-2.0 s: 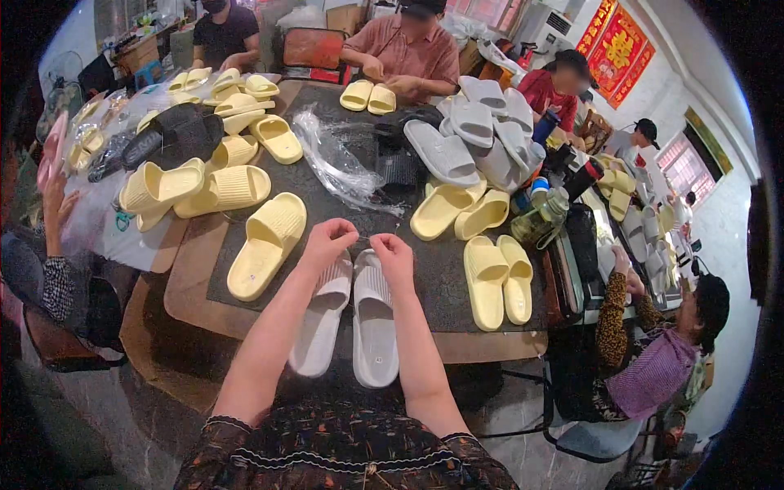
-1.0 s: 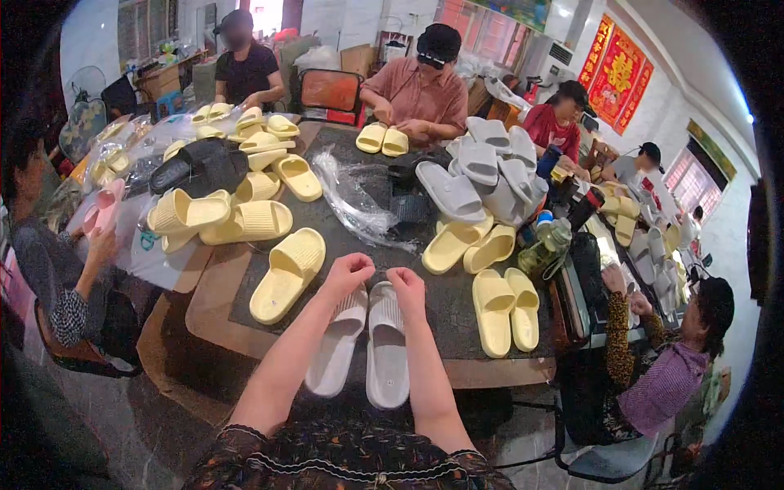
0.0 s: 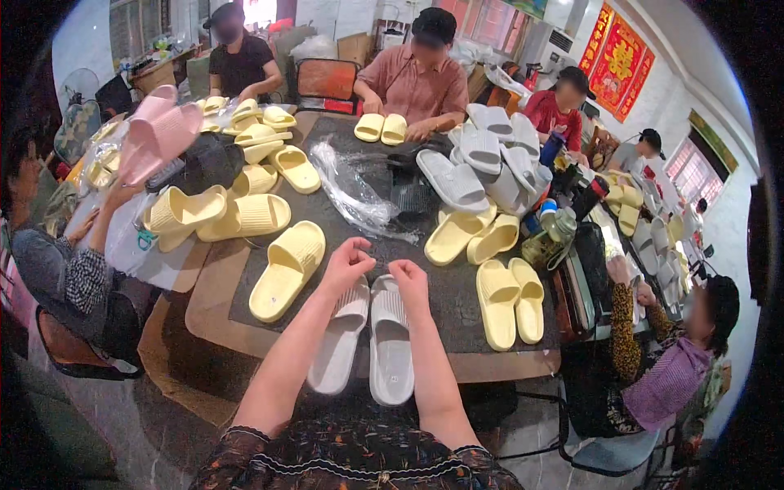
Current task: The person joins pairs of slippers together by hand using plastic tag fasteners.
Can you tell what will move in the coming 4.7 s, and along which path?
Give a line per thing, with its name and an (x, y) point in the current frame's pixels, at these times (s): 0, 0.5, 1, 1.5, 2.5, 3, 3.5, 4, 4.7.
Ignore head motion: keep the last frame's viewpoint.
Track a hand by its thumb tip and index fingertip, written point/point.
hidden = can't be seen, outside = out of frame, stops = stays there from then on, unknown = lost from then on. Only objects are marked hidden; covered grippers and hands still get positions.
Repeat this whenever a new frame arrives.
gray slipper: (338, 337) (338, 337) (338, 337) (338, 337) (338, 337) (334, 333) (341, 341) (508, 299) (518, 302)
gray slipper: (391, 341) (391, 341) (391, 341) (391, 341) (391, 341) (392, 340) (393, 336) (546, 305) (551, 296)
yellow slipper: (288, 269) (288, 269) (288, 269) (288, 269) (288, 269) (288, 269) (288, 269) (353, 299) (357, 300)
yellow slipper: (245, 217) (245, 217) (245, 217) (245, 217) (245, 217) (245, 217) (258, 225) (308, 304) (312, 310)
left hand: (375, 264)/(372, 248) (379, 267)/(377, 252) (377, 266)/(376, 252) (376, 263)/(373, 247) (363, 252)/(360, 241) (326, 236)/(321, 224) (266, 248)/(258, 215) (332, 302)/(315, 268) (333, 316)/(322, 279)
right hand: (389, 267)/(387, 268) (388, 266)/(386, 267) (388, 267)/(387, 267) (390, 266)/(389, 265) (408, 272)/(409, 272) (359, 335)/(386, 334) (366, 336)/(381, 331) (527, 294)/(537, 296) (404, 317)/(408, 304)

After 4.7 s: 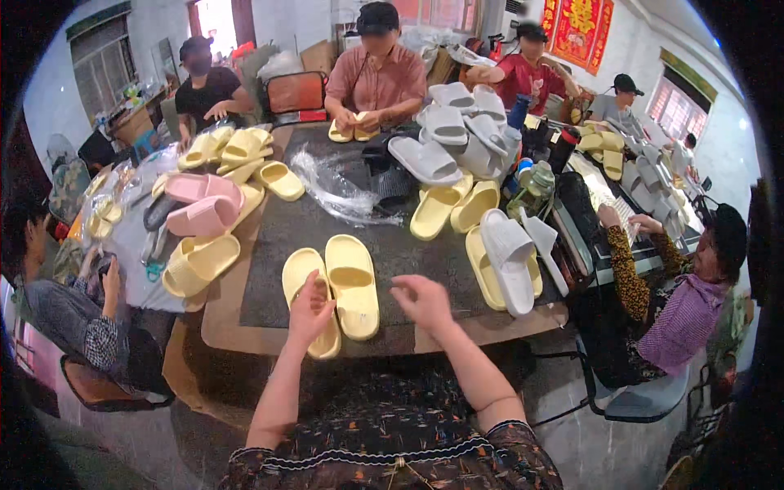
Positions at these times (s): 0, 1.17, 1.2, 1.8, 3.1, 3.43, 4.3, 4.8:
yellow slipper: (352, 285) (350, 285) (350, 284) (354, 290) (381, 303) (384, 303) (379, 309) (379, 309)
yellow slipper: (311, 301) (309, 301) (309, 300) (308, 305) (334, 316) (335, 315) (339, 323) (339, 323)
left hand: (332, 304)/(316, 272) (327, 304)/(312, 273) (327, 303)/(313, 272) (326, 306)/(312, 277) (341, 321)/(334, 289) (324, 271)/(323, 261) (355, 243)/(354, 237) (357, 251)/(356, 249)
right hand: (396, 291)/(397, 279) (371, 293)/(371, 282) (371, 291)/(372, 281) (375, 297)/(376, 289) (403, 312)/(409, 292) (406, 309)/(411, 289) (385, 256)/(388, 247) (375, 248)/(377, 247)

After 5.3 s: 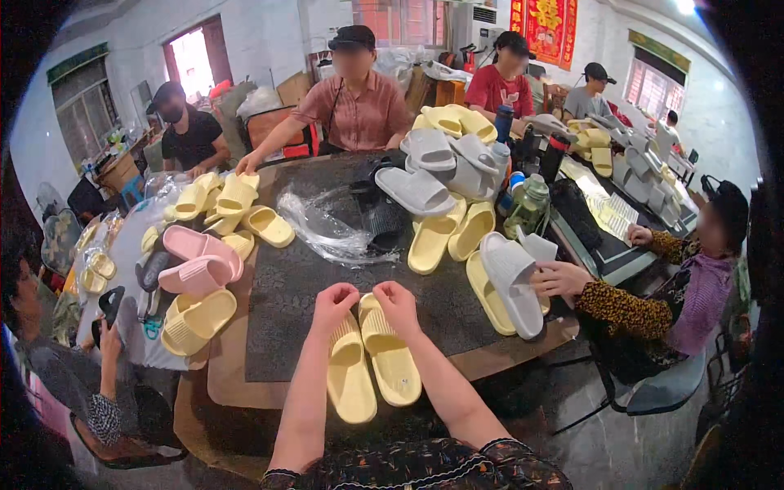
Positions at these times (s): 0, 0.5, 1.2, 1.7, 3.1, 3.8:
left hand: (357, 294)/(356, 291) (357, 297)/(357, 295) (354, 297)/(355, 298) (363, 296)/(363, 296) (364, 295)/(367, 295) (366, 303)/(369, 304)
right hand: (377, 288)/(378, 289) (366, 297)/(368, 296) (365, 302)/(367, 301) (371, 297)/(372, 297) stops

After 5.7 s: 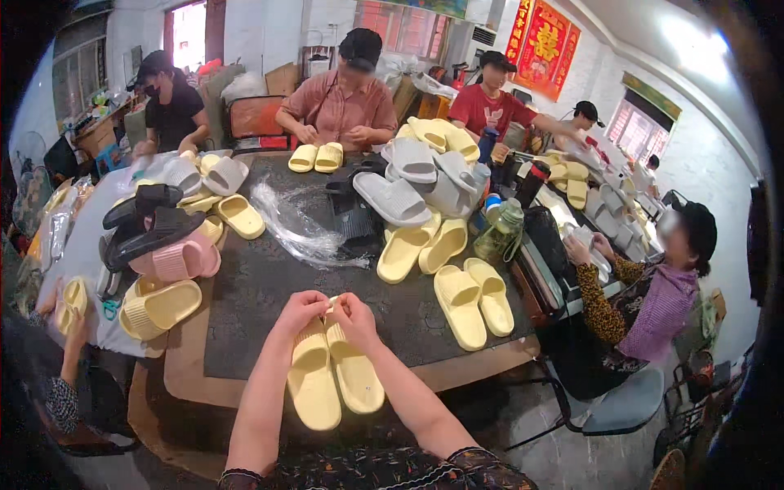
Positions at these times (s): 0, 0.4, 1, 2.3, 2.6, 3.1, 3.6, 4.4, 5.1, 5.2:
yellow slipper: (354, 363) (354, 363) (354, 363) (354, 363) (354, 363) (354, 363) (358, 360) (388, 365) (517, 299) (517, 299)
yellow slipper: (312, 376) (312, 376) (312, 376) (312, 376) (312, 376) (312, 376) (315, 376) (346, 376) (483, 290) (483, 290)
thin plastic tag fastener: hidden hidden hidden hidden hidden hidden hidden hidden (418, 311) (402, 346)
left hand: (329, 305)/(329, 307) (329, 308)/(330, 309) (328, 299)/(331, 298) (331, 309)/(331, 308) (327, 308)/(327, 308) (306, 293)/(306, 292) (290, 289)/(291, 289) (280, 307)/(281, 296) (279, 313)/(279, 307) (290, 307)/(292, 300)
right hand: (337, 306)/(339, 306) (334, 308)/(337, 307) (337, 300)/(339, 300) (339, 313)/(341, 313) (339, 314)/(341, 313) (347, 307)/(347, 304) (346, 378)/(356, 371) (365, 369)/(376, 372) (434, 311)/(439, 307) (403, 337)/(404, 333)

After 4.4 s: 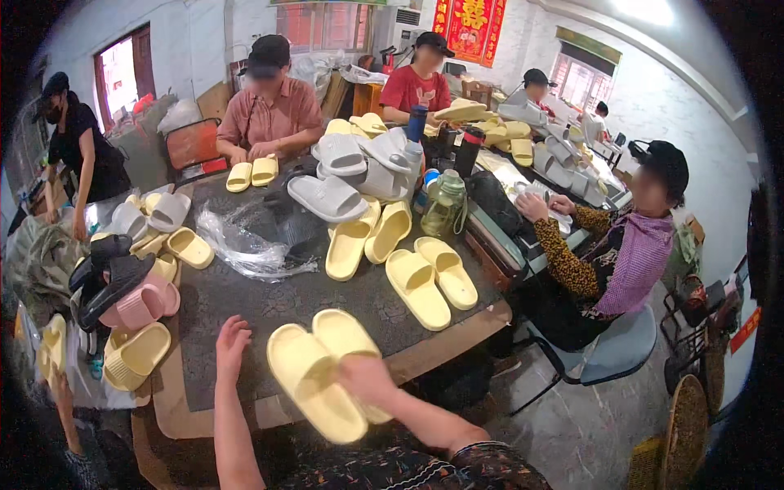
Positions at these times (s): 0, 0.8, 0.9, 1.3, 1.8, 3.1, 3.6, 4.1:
yellow slipper: (353, 363) (470, 269) stops
yellow slipper: (315, 382) (430, 270) stops
yellow slipper: (137, 356) (137, 356) (137, 356) (137, 356) (139, 369) (256, 429) (258, 396) (269, 369)
yellow slipper: (119, 339) (119, 339) (119, 339) (119, 339) (119, 339) (298, 359) (328, 355) (316, 365)
thin plastic tag fastener: hidden (370, 302) (363, 341) (362, 334) (360, 325) hidden hidden hidden
left hand: (241, 328)/(240, 317) (241, 334)/(241, 328) (250, 326)/(250, 319) (160, 329)/(154, 321) (120, 368)/(116, 356) (249, 421)/(266, 414) (256, 378)/(262, 362) (272, 354)/(271, 327)
right hand: (333, 371)/(346, 372) (386, 300)/(391, 294) (362, 331)/(362, 328) (373, 278)/(364, 278) (344, 334)/(340, 335) (295, 344)/(300, 330) (353, 349)/(366, 338) (340, 376)/(347, 346)

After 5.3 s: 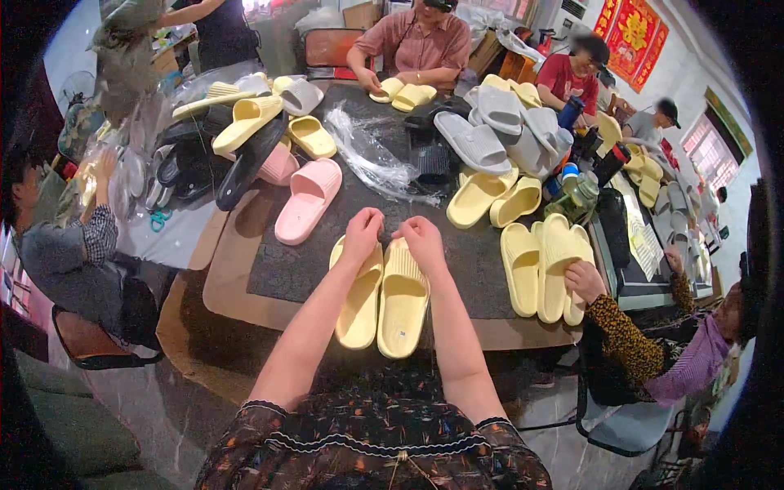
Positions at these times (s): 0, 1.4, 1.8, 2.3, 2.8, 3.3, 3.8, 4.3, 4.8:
left hand: (377, 213)/(379, 215) (390, 223)/(391, 222) (392, 225)/(391, 223) (388, 221)/(387, 219) (387, 218)/(387, 217) (395, 228)/(394, 225) (387, 219)/(387, 217) (394, 224)/(394, 224) (386, 219)/(386, 217)

